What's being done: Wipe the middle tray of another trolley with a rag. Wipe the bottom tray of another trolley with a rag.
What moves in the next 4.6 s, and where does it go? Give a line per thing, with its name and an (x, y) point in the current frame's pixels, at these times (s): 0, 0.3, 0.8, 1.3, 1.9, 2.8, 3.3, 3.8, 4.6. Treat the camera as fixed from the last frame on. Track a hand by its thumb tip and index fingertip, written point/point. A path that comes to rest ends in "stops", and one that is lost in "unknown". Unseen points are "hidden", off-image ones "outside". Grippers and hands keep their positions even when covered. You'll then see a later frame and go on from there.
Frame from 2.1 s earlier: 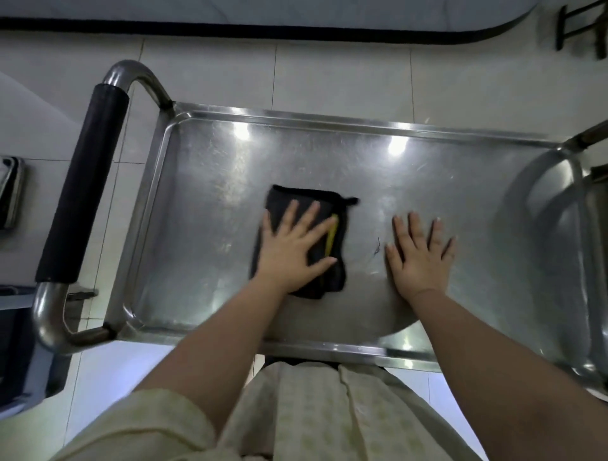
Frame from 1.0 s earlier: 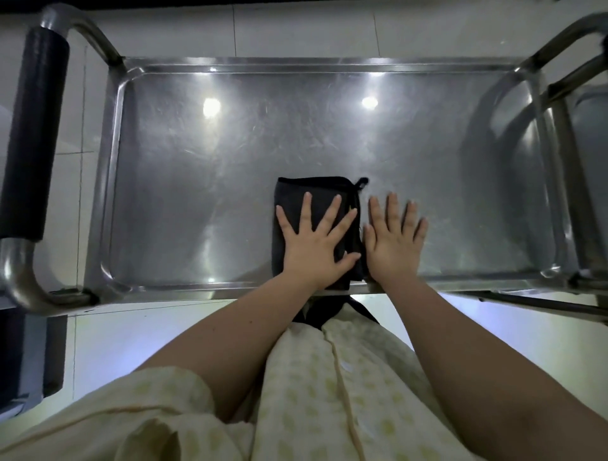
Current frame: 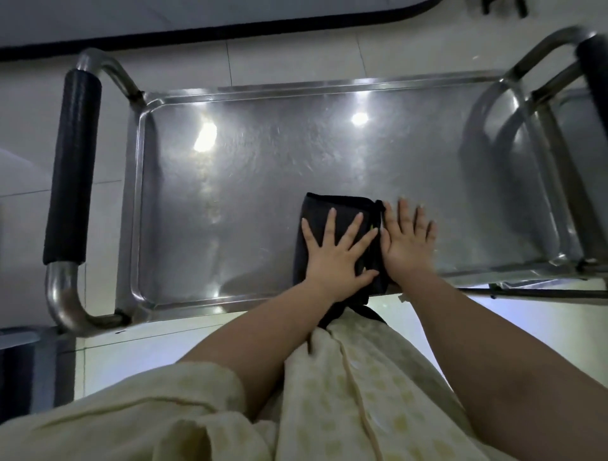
black folded rag: (340, 245) (263, 250) (201, 255) (385, 241) (416, 234) (492, 154) (475, 229) (386, 422) (409, 289)
left hand: (374, 272)/(371, 229) (296, 266)/(289, 225) (241, 264)/(224, 225) (428, 253)/(410, 213) (364, 248)/(386, 221) (436, 116)/(447, 92) (385, 226)/(424, 193) (321, 409)/(337, 400) (388, 280)/(386, 271)
right hand: (383, 230)/(391, 202) (382, 231)/(388, 205) (383, 231)/(389, 205) (457, 229)/(468, 199) (386, 283)/(399, 262) (548, 114)/(562, 92) (557, 162)/(561, 152) (433, 419)/(432, 410) (430, 291)/(431, 279)

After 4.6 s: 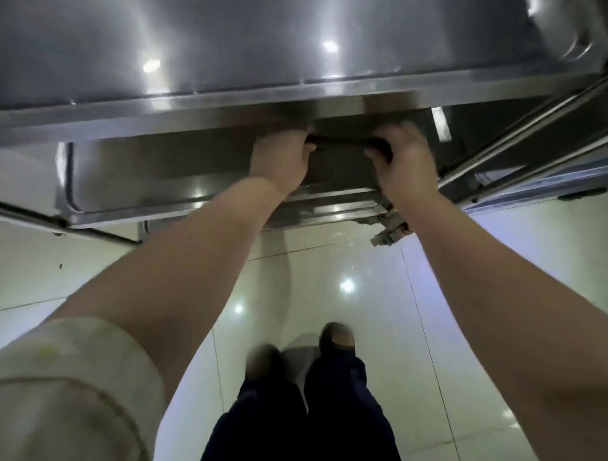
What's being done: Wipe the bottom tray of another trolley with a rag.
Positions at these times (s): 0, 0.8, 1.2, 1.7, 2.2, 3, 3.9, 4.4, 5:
black folded rag: (344, 152) (360, 159) (343, 149) (407, 137) (381, 118) (396, 107) (359, 89) (291, 93) (321, 91)
left hand: (311, 138)/(311, 130) (298, 138)/(293, 118) (289, 134)/(290, 112) (285, 123)/(282, 101) (277, 120)/(274, 99) (271, 116)/(268, 95) (267, 96)/(261, 77) (262, 99)/(253, 77) (269, 97)/(262, 77)
right hand: (371, 147)/(374, 133) (339, 155)/(336, 133) (311, 142)/(320, 117) (381, 119)/(390, 101) (356, 102)/(363, 81) (372, 91)/(383, 73) (333, 76)/(337, 56) (261, 87)/(259, 68) (293, 80)/(294, 61)

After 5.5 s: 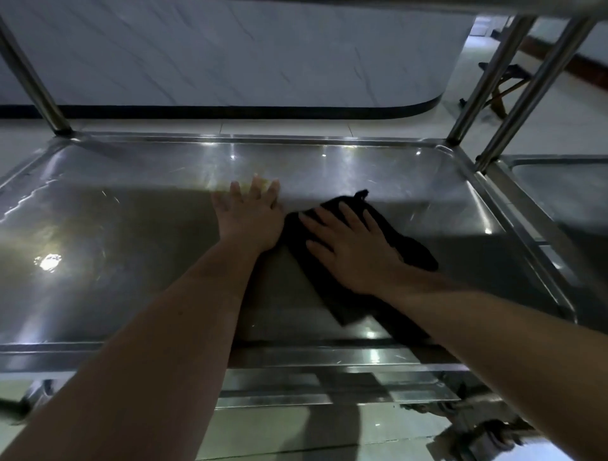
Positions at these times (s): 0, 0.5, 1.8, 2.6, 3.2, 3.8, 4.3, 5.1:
black folded rag: (356, 252) (351, 226) (426, 193) (455, 190) (409, 274) (267, 276) (254, 221) (275, 187)
left hand: (277, 200)/(275, 175) (281, 200)/(277, 176) (308, 214)/(296, 182) (312, 216)/(299, 183) (302, 203)/(296, 171) (311, 274)/(297, 233) (287, 212)/(280, 184) (308, 181)/(302, 159)
right hand: (309, 239)/(303, 209) (307, 211)/(308, 185) (386, 176)/(393, 161) (416, 171)/(423, 156) (360, 243)/(375, 215) (326, 230)/(326, 206) (325, 232)/(328, 207) (313, 235)/(322, 205)

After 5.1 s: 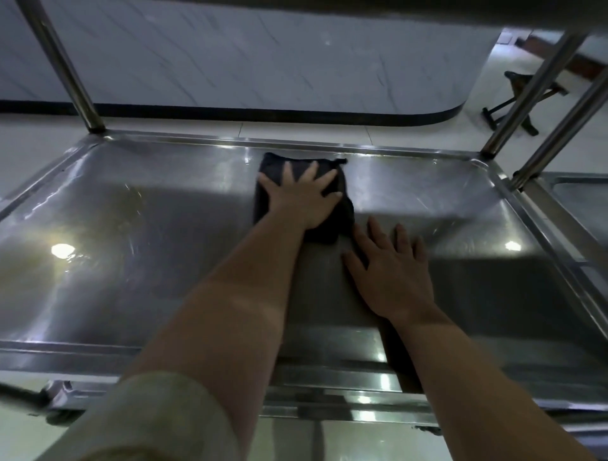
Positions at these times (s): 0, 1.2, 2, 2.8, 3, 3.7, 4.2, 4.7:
black folded rag: (304, 197) (195, 217) (138, 209) (89, 254) (191, 280) (226, 297) (266, 301) (162, 292)
left hand: (340, 193)/(333, 169) (224, 216)/(224, 187) (171, 208)/(171, 180) (133, 250)/(134, 215) (231, 280)/(231, 239) (273, 308)/(270, 256) (321, 327)/(315, 270) (208, 312)/(212, 252)
right hand: (346, 250)/(355, 218) (348, 248)/(356, 220) (270, 265)/(298, 228) (270, 269)/(299, 233) (280, 266)/(301, 233) (341, 283)/(349, 253) (340, 286)/(349, 254) (254, 269)/(264, 239)

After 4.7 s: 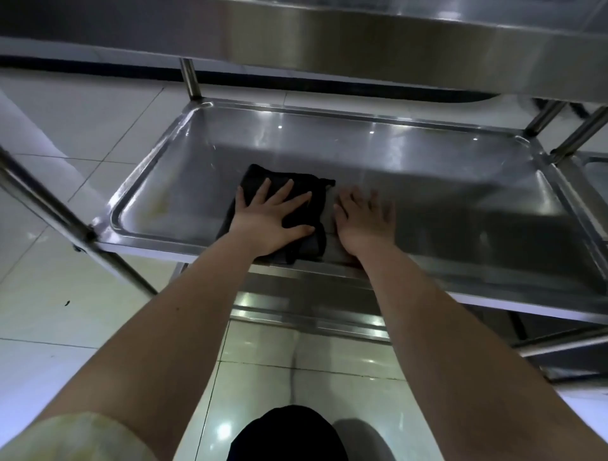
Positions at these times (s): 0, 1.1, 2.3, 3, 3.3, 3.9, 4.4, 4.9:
black folded rag: (278, 214) (194, 202) (196, 172) (219, 148) (199, 160) (312, 222) (332, 221) (430, 239)
left hand: (311, 228)/(309, 190) (228, 209)/(225, 178) (227, 175)/(222, 149) (245, 150)/(242, 130) (227, 163)/(225, 141) (345, 221)/(342, 198) (270, 212)/(271, 188) (363, 221)/(357, 199)
right hand: (337, 205)/(342, 186) (283, 211)/(292, 187) (269, 192)/(281, 168) (268, 192)/(281, 167) (264, 191)/(277, 167) (334, 161)/(328, 149) (289, 223)/(291, 196) (396, 241)/(396, 211)

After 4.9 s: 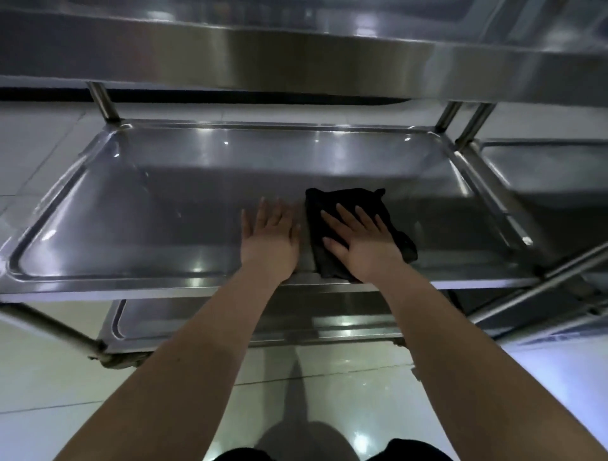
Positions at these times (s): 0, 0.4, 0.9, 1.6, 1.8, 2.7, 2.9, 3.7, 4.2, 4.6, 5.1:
black folded rag: (356, 233) (474, 240) (491, 240) (450, 372) (428, 342) (409, 297) (396, 284) (338, 267) (394, 263) (326, 261) (363, 262)
left hand: (293, 224)/(286, 204) (371, 236)/(366, 211) (370, 238)/(366, 215) (416, 356)/(418, 345) (403, 321)/(402, 309) (330, 296)/(323, 276) (327, 295)/(323, 275) (316, 294)/(313, 273) (303, 279)/(302, 261) stops
right hand: (325, 238)/(323, 210) (448, 246)/(448, 219) (461, 274)/(460, 245) (488, 350)/(489, 359) (456, 329)/(453, 328) (388, 295)/(390, 275) (370, 277)/(379, 260) (319, 267)/(321, 250) (375, 256)/(382, 243) (307, 262)/(309, 244) (342, 257)/(349, 243)

